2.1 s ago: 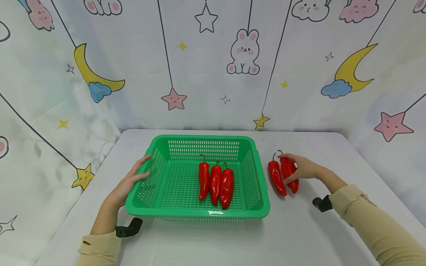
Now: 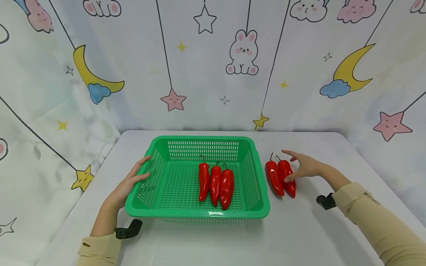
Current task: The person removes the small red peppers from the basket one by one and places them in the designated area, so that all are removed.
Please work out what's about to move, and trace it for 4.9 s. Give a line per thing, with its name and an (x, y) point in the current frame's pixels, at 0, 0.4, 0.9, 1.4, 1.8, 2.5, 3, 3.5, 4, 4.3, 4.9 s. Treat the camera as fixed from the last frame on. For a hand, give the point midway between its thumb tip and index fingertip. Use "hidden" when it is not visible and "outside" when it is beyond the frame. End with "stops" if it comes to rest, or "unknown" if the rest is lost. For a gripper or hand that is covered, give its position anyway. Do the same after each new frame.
right hand: (285, 166) (285, 162) (276, 154) (262, 148) (247, 146) (219, 151) (207, 155) (200, 161) (198, 169) (197, 174) (195, 179)

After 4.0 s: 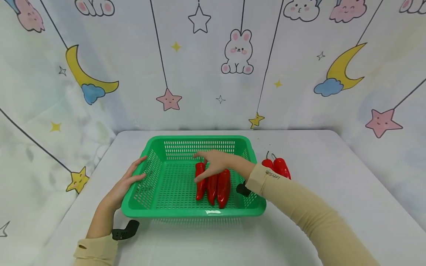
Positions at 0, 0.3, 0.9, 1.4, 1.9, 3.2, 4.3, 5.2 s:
red chili pepper: (200, 181) (199, 181) (198, 181) (197, 183) (197, 183) (204, 166) (232, 154) (267, 147)
right hand: (194, 169) (194, 173) (192, 178) (187, 184) (189, 185) (195, 166) (224, 152) (261, 145)

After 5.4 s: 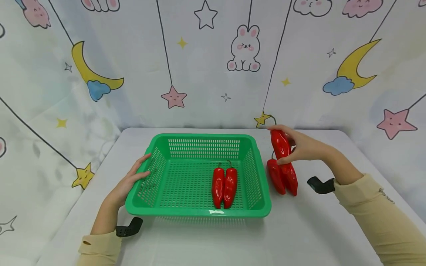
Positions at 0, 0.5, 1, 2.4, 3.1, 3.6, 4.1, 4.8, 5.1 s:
red chili pepper: (281, 149) (297, 152) (307, 154) (304, 175) (302, 176) stops
right hand: (275, 146) (290, 148) (300, 151) (297, 171) (296, 172) (298, 170) (301, 172) (300, 169) (300, 161)

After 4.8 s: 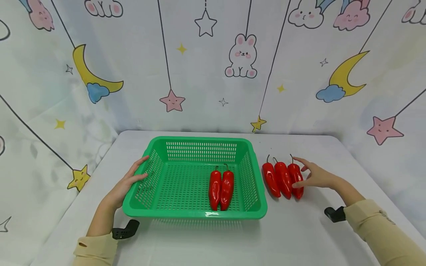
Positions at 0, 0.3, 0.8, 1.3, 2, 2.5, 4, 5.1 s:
right hand: (295, 172) (294, 165) (280, 156) (267, 151) (240, 145) (225, 147) (204, 169) (203, 185)

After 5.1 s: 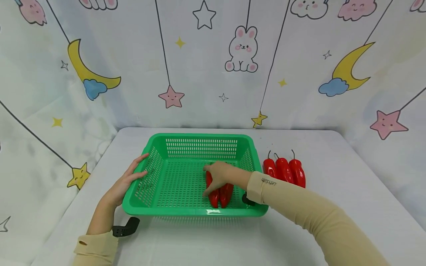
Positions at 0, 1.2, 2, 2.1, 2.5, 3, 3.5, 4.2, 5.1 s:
red chili pepper: (212, 187) (213, 184) (212, 171) (213, 168) (221, 160) (244, 157) (265, 153) (288, 153) (310, 155)
right hand: (203, 182) (205, 183) (204, 169) (205, 166) (213, 159) (234, 154) (256, 152) (281, 150) (304, 151)

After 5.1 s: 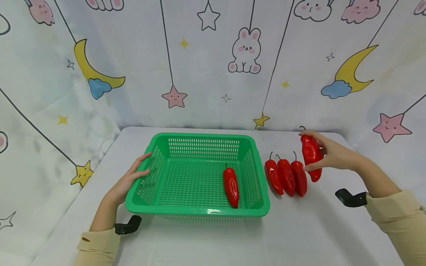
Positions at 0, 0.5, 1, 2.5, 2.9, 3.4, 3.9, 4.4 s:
red chili pepper: (311, 157) (319, 161) (319, 171) (311, 182) stops
right hand: (306, 152) (312, 155) (314, 165) (305, 179) (306, 177) (309, 169) (304, 162) (291, 156)

